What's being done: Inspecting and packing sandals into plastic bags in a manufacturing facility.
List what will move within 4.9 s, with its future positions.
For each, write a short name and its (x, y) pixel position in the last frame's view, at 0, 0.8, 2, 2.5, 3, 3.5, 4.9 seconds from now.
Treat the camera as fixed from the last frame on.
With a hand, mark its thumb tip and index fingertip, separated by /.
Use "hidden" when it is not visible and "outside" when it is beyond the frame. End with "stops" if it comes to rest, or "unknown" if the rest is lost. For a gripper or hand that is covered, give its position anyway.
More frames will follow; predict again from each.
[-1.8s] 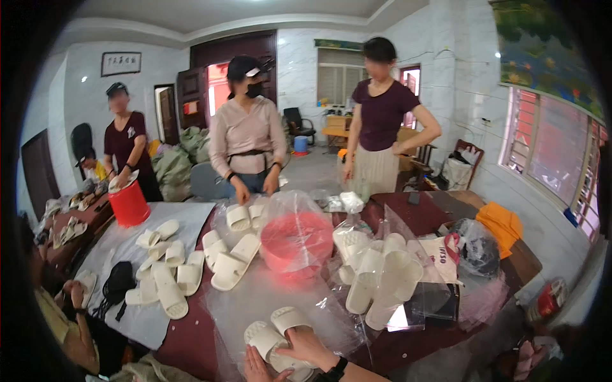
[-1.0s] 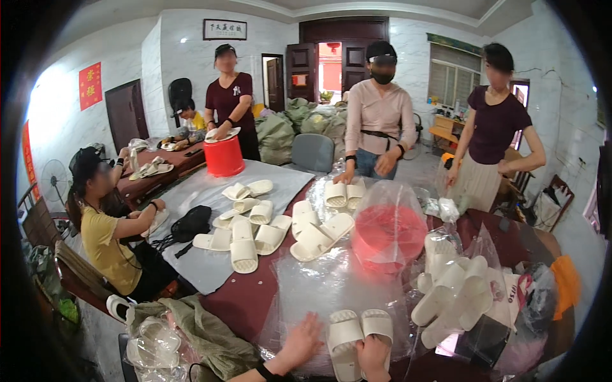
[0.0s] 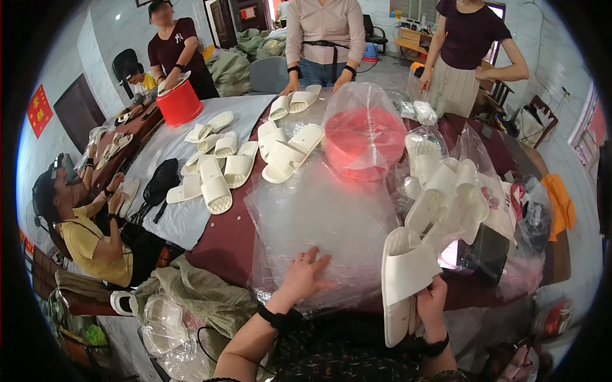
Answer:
pair of white sandals: (406, 282) (328, 292) (331, 278) (354, 288) (354, 282) (320, 231) (326, 237)
clear plastic bag: (320, 234) (344, 232) (355, 220) (331, 232) (321, 271) (308, 253) (359, 253)
bagged pair of white sandals: (440, 196) (440, 196) (440, 196) (440, 196) (440, 196) (440, 196) (446, 211)
left hand: (331, 285)/(329, 258) (324, 280)/(329, 262) (333, 292)/(341, 272) (329, 270)/(333, 257) (346, 291)/(357, 271) (336, 307)/(340, 273) (291, 266)/(286, 252)
right hand: (418, 276)/(416, 272) (337, 301)/(339, 290) (339, 271)/(347, 272) (364, 295)/(368, 285) (354, 295)/(362, 288) (317, 260)/(322, 237) (436, 239)/(474, 207)

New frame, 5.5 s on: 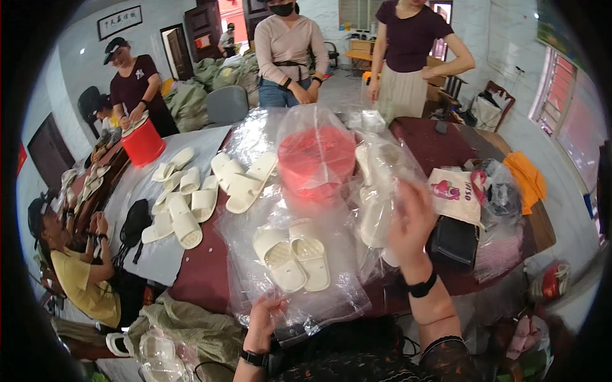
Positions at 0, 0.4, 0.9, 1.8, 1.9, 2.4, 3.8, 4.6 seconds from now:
pair of white sandals: (292, 256) (290, 271) (305, 256) (323, 263) (321, 273) (325, 271) (326, 261) (328, 260)
clear plastic bag: (296, 272) (294, 285) (309, 278) (327, 270) (322, 288) (324, 286) (331, 272) (335, 268)
bagged pair of white sandals: (380, 220) (269, 258) (270, 264) (248, 272) (244, 278) (248, 276) hidden hidden
bagged pair of white sandals: (409, 224) (409, 224) (395, 209) (284, 253) (279, 260) (285, 260) (284, 245) (279, 244)
bagged pair of white sandals: (378, 162) (378, 162) (378, 162) (378, 162) (378, 162) (383, 184) (239, 269) (241, 270)
bagged pair of white sandals: hidden hidden hidden (375, 195) (375, 195) (375, 195) (388, 185) (351, 180)
left hand: (275, 300)/(269, 286) (264, 296)/(275, 291) (286, 303)/(276, 289) (270, 304)/(277, 302) (272, 302)/(279, 301) (273, 300)/(279, 298) (282, 297)/(283, 313) (285, 301)/(292, 302)
right hand: (395, 206)/(393, 182) (294, 317)/(278, 303) (349, 201)/(345, 200) (301, 313)/(291, 309) (339, 236)/(340, 219) (392, 186)/(391, 187) (366, 225)/(371, 192) (387, 189)/(383, 184)

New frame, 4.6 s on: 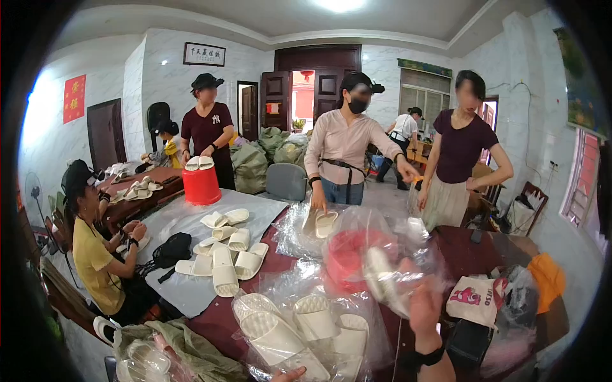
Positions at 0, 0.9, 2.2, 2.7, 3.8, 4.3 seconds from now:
pair of white sandals: (350, 344) (352, 363) hidden hidden hidden hidden
bagged pair of white sandals: (268, 332) (261, 331) (238, 321) (140, 353) hidden hidden
bagged pair of white sandals: (392, 282) (325, 321) (301, 310) (248, 318) (179, 379) (182, 374)
green woven sack: (182, 351) (182, 351) (182, 351) (182, 351) (215, 367) (215, 372)
left hand: (300, 368)/(304, 371) (306, 374)/(307, 361) (281, 351)/(290, 346) outside/(231, 378) outside outside/(143, 376)
right hand: (417, 292)/(414, 288) outside/(298, 371) (318, 381)/(325, 357) outside/(346, 377) (247, 347)/(236, 334) outside

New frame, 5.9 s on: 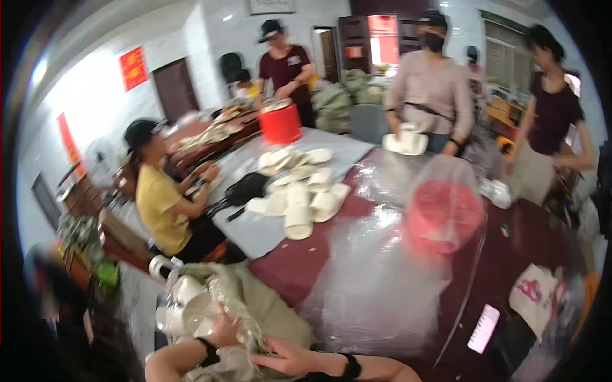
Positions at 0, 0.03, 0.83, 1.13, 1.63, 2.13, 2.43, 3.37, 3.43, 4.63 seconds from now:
bagged pair of white sandals: (196, 310) (186, 309) (199, 312) (210, 314) stops
pair of white sandals: (313, 207) (313, 207) (313, 207) (313, 207) (313, 207) (319, 202) (316, 202) (321, 204) (321, 201) (416, 282)
right hand: (255, 358)/(247, 346) (252, 349)/(246, 338) (372, 330)/(383, 313) (381, 338)/(393, 324) (386, 346)/(396, 332) (389, 355)/(397, 338) (385, 352)/(395, 338) (380, 351)/(392, 338) (381, 350)/(393, 336) (429, 285)/(452, 275)

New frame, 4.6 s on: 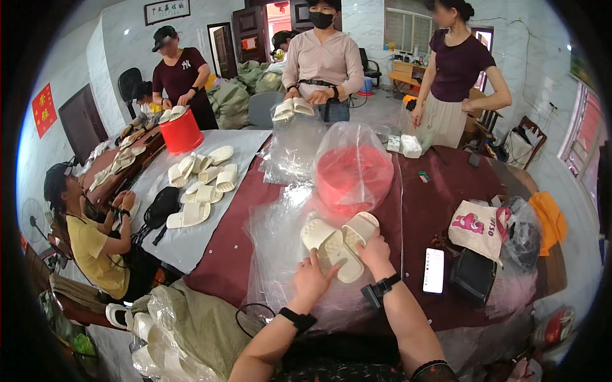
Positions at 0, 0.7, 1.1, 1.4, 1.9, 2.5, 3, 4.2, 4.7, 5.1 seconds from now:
pair of white sandals: (339, 244) (335, 258) (334, 260) (357, 262) (360, 274) (410, 289) (367, 315) (368, 337) (365, 313) (339, 264)
clear plastic bag: (311, 258) (311, 258) (311, 258) (311, 258) (311, 258) (311, 258) (321, 268) (325, 263) (336, 266) (336, 266)
left hand: (339, 267)/(313, 251) (313, 269)/(296, 248) (318, 281)/(301, 253) (312, 295)/(310, 266) (324, 296)/(323, 273) (334, 316)/(335, 291) (341, 313)/(347, 295) (347, 296)/(338, 291) (347, 291)/(352, 283) (356, 319)/(365, 309)
right hand: (359, 244)/(378, 228) (359, 249)/(365, 237) (327, 256)/(342, 251) (352, 255)/(358, 261) (354, 266)/(361, 272) (397, 289)/(396, 285) (383, 313)/(379, 308) (380, 332)/(372, 327) (363, 308)/(373, 310) (339, 274)/(342, 265)

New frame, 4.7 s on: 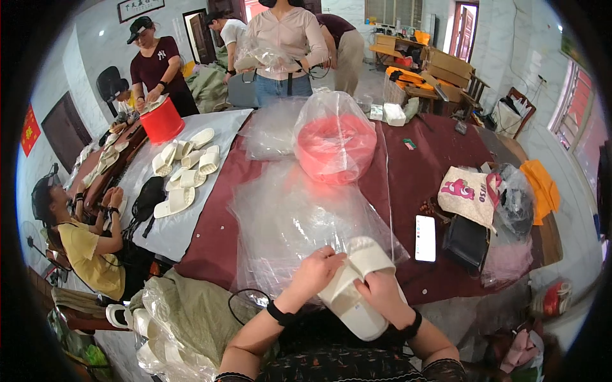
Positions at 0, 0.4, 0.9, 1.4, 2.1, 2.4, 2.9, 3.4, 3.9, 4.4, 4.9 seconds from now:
pair of white sandals: (359, 286) (329, 237) (326, 234) (347, 228) (403, 177) stops
clear plastic bag: (325, 239) (326, 239) (320, 235) (349, 236) (401, 182) stops
pair of white sandals: (175, 199) (175, 199) (175, 199) (175, 199) (175, 199) (175, 199) (183, 194) (205, 192) (246, 196) (318, 222) (316, 224)
left hand: (339, 264)/(343, 255) (349, 292)/(357, 281) (314, 266)/(312, 247) (302, 262)/(288, 236) (299, 266)/(289, 242) (248, 187)/(233, 184) (197, 186)/(180, 188) (208, 181)/(208, 182) (232, 169)/(245, 164) (315, 238)/(307, 227) (311, 273)/(305, 245)
right hand: (356, 281)/(367, 283) (330, 247)/(333, 238) (324, 230)/(333, 232) (349, 224)/(355, 231) (370, 220)/(375, 205) (306, 262)/(306, 241) (311, 269)/(313, 247) (309, 268)/(310, 246) (312, 252)/(313, 232) (341, 245)/(350, 227) (305, 226)/(321, 221)

